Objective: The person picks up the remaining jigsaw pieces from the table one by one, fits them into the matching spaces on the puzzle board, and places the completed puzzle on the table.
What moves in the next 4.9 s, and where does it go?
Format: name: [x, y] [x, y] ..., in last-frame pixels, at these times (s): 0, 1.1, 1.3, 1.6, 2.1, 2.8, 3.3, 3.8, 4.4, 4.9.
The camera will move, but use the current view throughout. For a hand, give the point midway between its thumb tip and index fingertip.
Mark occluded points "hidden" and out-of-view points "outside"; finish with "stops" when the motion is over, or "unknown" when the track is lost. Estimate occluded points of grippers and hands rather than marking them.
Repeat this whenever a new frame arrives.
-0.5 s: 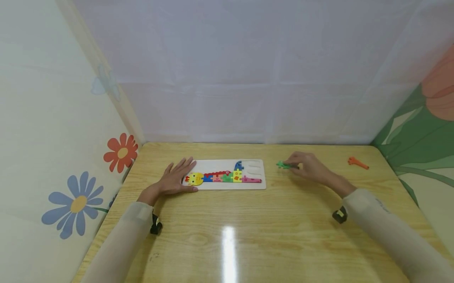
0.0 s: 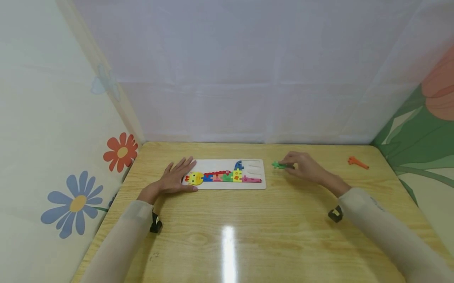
light green puzzle leg piece: [282, 166] [269, 165] [267, 166] [264, 166] [260, 166] [255, 168] [252, 168] [250, 171] stops
right hand: [274, 167] [262, 167] [260, 168] [257, 169] [253, 170] [248, 171] [245, 172] [242, 173] stops

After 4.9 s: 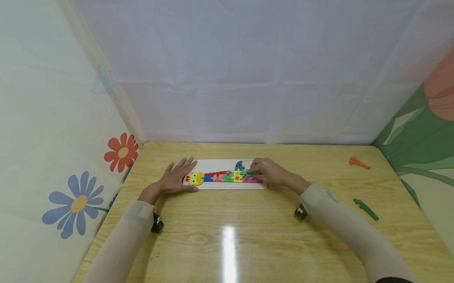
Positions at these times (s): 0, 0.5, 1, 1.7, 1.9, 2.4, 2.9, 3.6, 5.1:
right hand: [241, 176] [242, 177] [242, 177] [243, 176] [245, 174] [249, 172] [257, 172] [266, 172] [296, 168]

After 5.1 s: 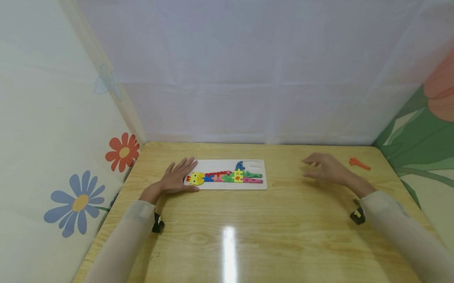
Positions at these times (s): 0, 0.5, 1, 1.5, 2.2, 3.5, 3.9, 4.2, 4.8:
right hand: [296, 169] [304, 167] [313, 167] [323, 164] [335, 162] [345, 164] [346, 165] [345, 165] [342, 166]

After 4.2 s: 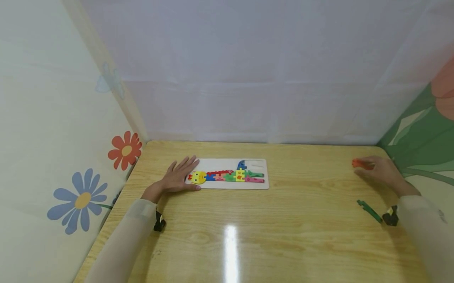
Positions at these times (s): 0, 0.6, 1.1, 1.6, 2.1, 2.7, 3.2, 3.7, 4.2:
orange puzzle leg piece: [362, 164] [359, 166] [357, 167] [356, 167] [354, 167] [349, 164] [345, 165] [339, 165] [331, 164]
right hand: [349, 165] [345, 167] [344, 168] [343, 168] [341, 168] [337, 166] [334, 166] [327, 166] [319, 166]

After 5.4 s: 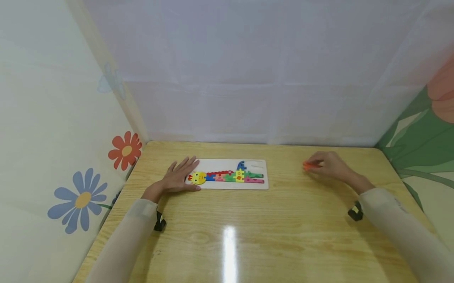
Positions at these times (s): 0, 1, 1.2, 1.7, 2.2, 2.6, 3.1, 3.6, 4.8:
orange puzzle leg piece: [312, 166] [301, 165] [299, 164] [294, 165] [289, 166] [284, 165] [279, 165] [274, 164] [264, 164]
right hand: [300, 168] [289, 167] [287, 166] [282, 167] [277, 167] [272, 167] [266, 167] [261, 166] [252, 166]

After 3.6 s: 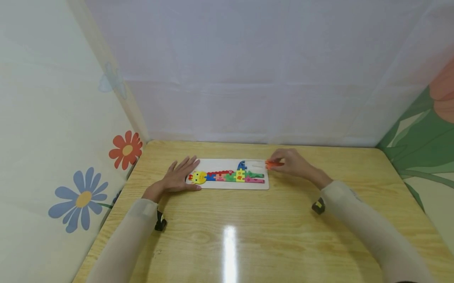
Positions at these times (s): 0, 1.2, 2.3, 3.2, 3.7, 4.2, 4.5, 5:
orange puzzle leg piece: [275, 164] [265, 164] [257, 164] [253, 165] stops
right hand: [262, 166] [252, 166] [243, 167] stops

